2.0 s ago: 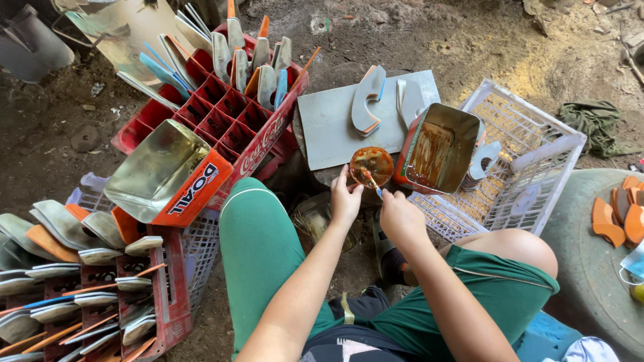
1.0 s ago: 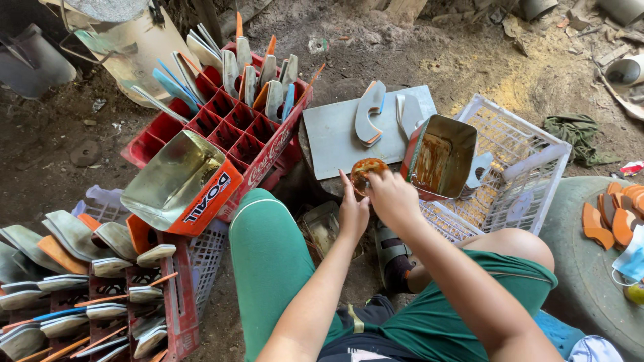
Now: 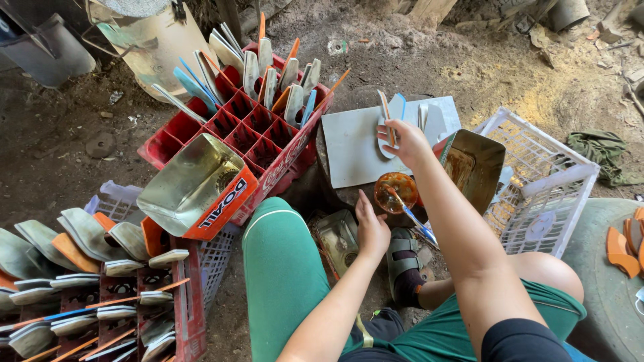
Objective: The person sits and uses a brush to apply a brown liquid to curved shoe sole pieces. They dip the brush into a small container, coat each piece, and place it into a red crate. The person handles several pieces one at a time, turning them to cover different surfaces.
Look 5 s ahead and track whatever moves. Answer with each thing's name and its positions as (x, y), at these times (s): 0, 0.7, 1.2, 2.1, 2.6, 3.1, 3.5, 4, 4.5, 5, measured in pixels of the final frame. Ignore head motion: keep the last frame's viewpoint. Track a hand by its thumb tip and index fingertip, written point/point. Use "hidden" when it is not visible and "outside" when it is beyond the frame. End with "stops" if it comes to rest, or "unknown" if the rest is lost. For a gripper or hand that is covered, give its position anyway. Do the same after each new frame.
glue-covered toothbrush with blue and white handle: (412, 216) (412, 216) (412, 216) (412, 216) (412, 216) (412, 216) (402, 203) (400, 201) (413, 207) (400, 196)
grey curved sole piece: (384, 117) (354, 153) (320, 164) (329, 136) (406, 170) (389, 168) (389, 180) stops
orange curved sole piece: (390, 125) (359, 156) (353, 138) stops
left hand: (381, 218)/(357, 190) (333, 172)/(335, 167) (321, 178)/(328, 182) (330, 152)/(313, 128) (404, 209)/(396, 171) (382, 210)/(374, 183) (390, 209)/(377, 189) (388, 212)/(378, 194) (383, 207)/(370, 189) (385, 210)/(377, 191)
right hand: (389, 123)/(388, 124) (359, 157)/(356, 160) (347, 164)/(360, 164) (378, 163)/(381, 141) (428, 136)/(407, 144) (405, 160)/(410, 151) (413, 225)/(415, 217) (412, 209)/(410, 206) (427, 225)/(423, 216) (403, 218)/(404, 214)

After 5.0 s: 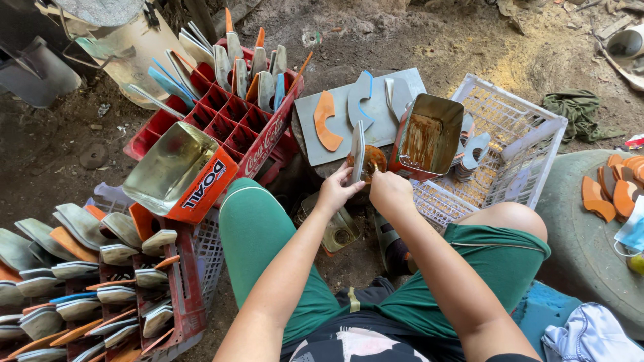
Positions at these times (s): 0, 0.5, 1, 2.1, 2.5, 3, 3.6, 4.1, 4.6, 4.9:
glue-covered toothbrush with blue and white handle: (376, 170) (379, 182) (379, 183) (381, 163) (383, 157) (388, 156) (374, 159) (376, 154) (360, 162) (357, 162)
grey curved sole piece: (358, 154) (357, 156) (359, 158) (355, 158) (331, 138) (343, 139) (343, 144) (347, 145) stops
left hand: (362, 183)/(353, 167) (362, 181)/(358, 167) (363, 183)/(359, 167) (356, 182)/(354, 169) (339, 170)/(328, 154) (329, 177)/(333, 150) (321, 176)/(330, 156) stops
right hand: (378, 187)/(379, 184) (382, 189)/(381, 179) (385, 190)/(384, 179) (375, 181)/(369, 182) (379, 176)/(371, 177) (382, 179)/(385, 163) (380, 173)/(378, 165) (381, 171)/(380, 162) (373, 174)/(372, 163) (368, 177)/(366, 165)

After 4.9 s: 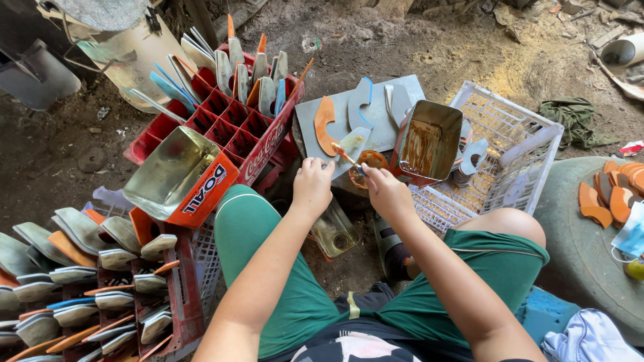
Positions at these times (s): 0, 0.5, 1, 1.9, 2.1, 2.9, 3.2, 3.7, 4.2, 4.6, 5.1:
glue-covered toothbrush with blue and white handle: (356, 165) (351, 178) (374, 158) (367, 163) (349, 178) (358, 169) (387, 149) (388, 146) (384, 180) (378, 172) (383, 181)
grey curved sole piece: (349, 150) (341, 146) (344, 152) (339, 140) (337, 139) (341, 145) (344, 148) (347, 155) (337, 149) (349, 152) (351, 155)
left hand: (323, 183)/(332, 162) (320, 182)/(326, 161) (322, 184)/(327, 162) (323, 179)/(322, 158) (322, 179)/(322, 158) (323, 181)/(326, 161) (324, 184)/(327, 162) (320, 187)/(326, 166) (336, 187)/(329, 166) (355, 183)/(352, 167) (355, 182)/(353, 169)
right hand: (367, 180)/(365, 168) (363, 191)/(361, 180) (379, 177)/(378, 166) (375, 178)/(374, 168) (363, 191)/(360, 179) (373, 181)/(371, 169) (394, 164)/(396, 152) (393, 165)/(394, 155) (393, 188)/(395, 184) (388, 188)/(387, 184) (393, 185)/(392, 184)

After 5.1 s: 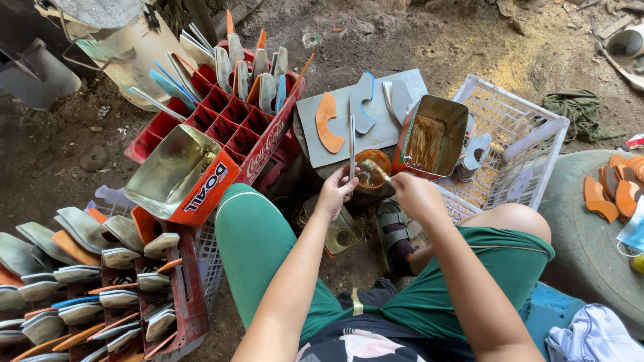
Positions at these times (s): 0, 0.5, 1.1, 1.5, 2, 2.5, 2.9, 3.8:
glue-covered toothbrush with blue and white handle: (385, 178) (409, 169) (379, 170) (382, 161) (362, 169) (386, 156) (392, 163) hidden
grey curved sole piece: (352, 151) (332, 139) (346, 163) (344, 161) (342, 161) (336, 156) (320, 151) (345, 171)
left hand: (356, 179)/(354, 165) (331, 166)/(338, 152) (329, 173)/(354, 169) (327, 171)/(353, 168) (324, 169)/(348, 167) (316, 168)/(343, 163) (309, 167)/(329, 159) (340, 176)/(350, 171)
right hand: (395, 182)/(394, 181) (417, 192)/(415, 174) (391, 178)/(390, 169) (385, 176)/(384, 166) (380, 179)/(376, 173) (389, 176)/(386, 166) (397, 171)/(399, 164) (389, 175)/(389, 175)

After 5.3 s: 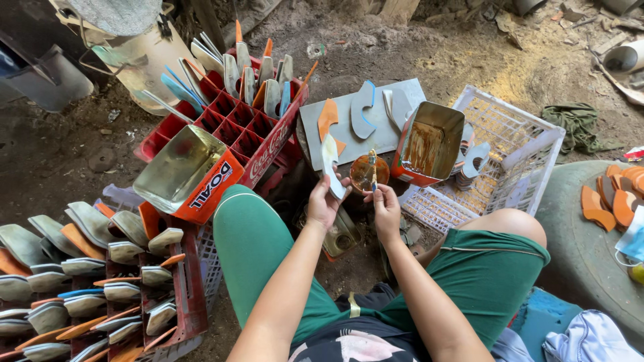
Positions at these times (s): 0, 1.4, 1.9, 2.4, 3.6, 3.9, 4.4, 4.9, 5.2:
glue-covered toothbrush with blue and white handle: (374, 177) (372, 166) (386, 161) (387, 143) (356, 166) (361, 164) (363, 166) stops
grey curved sole piece: (330, 166) (333, 155) (336, 159) (333, 155) (331, 156) (334, 158) (327, 154) (323, 152) (320, 151)
left hand: (325, 176)/(335, 167) (318, 168)/(342, 160) (319, 170)/(344, 165) (315, 169)/(340, 161) (318, 167)/(337, 162) (318, 168)/(339, 166) (311, 167)/(334, 158) (308, 165)/(332, 158) (306, 164)/(330, 157)
right hand: (376, 190)/(372, 186) (385, 180)/(385, 166) (384, 170)/(385, 159) (390, 155)/(394, 142) (361, 177)/(361, 165) (371, 174)/(368, 162) (370, 177)/(371, 167) (377, 176)/(375, 165) (378, 175)/(375, 164)

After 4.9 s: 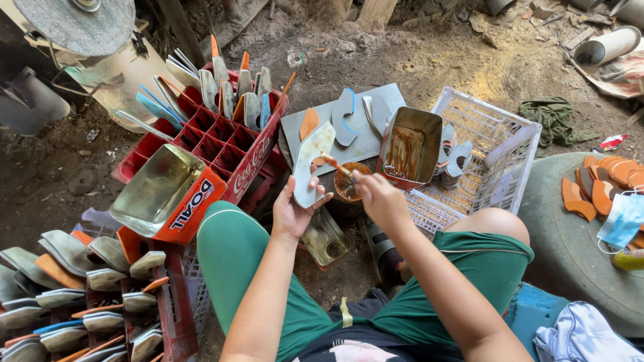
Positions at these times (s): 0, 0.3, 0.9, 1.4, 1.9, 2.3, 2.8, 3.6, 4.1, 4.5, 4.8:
glue-covered toothbrush with blue and white handle: (348, 173) (349, 175) (370, 178) (360, 174) (356, 172) (364, 156) (355, 164) (361, 164) (355, 172) (381, 161) (410, 146)
grey curved sole piece: (306, 162) (303, 161) (305, 156) (307, 158) (313, 159) (314, 161) (307, 162) (317, 163) (312, 156) (328, 154) (353, 159)
left hand: (291, 175)/(315, 167) (289, 175)/(313, 166) (288, 173)/(311, 162) (289, 175)/(314, 164) (294, 174)/(319, 166) (294, 174)/(321, 168) (288, 173)/(315, 165) (298, 175)/(323, 170) (313, 187)/(325, 166) (329, 186)/(334, 172) (329, 194)/(329, 156)
right hand: (361, 182)/(358, 172) (362, 181)/(359, 170) (374, 189)/(375, 176) (366, 188)/(367, 174) (365, 183)/(368, 171) (366, 167)/(368, 155) (358, 174)/(360, 164) (365, 175)/(365, 164) (346, 188)/(342, 196) (365, 175)/(363, 179) (396, 164)/(394, 165)

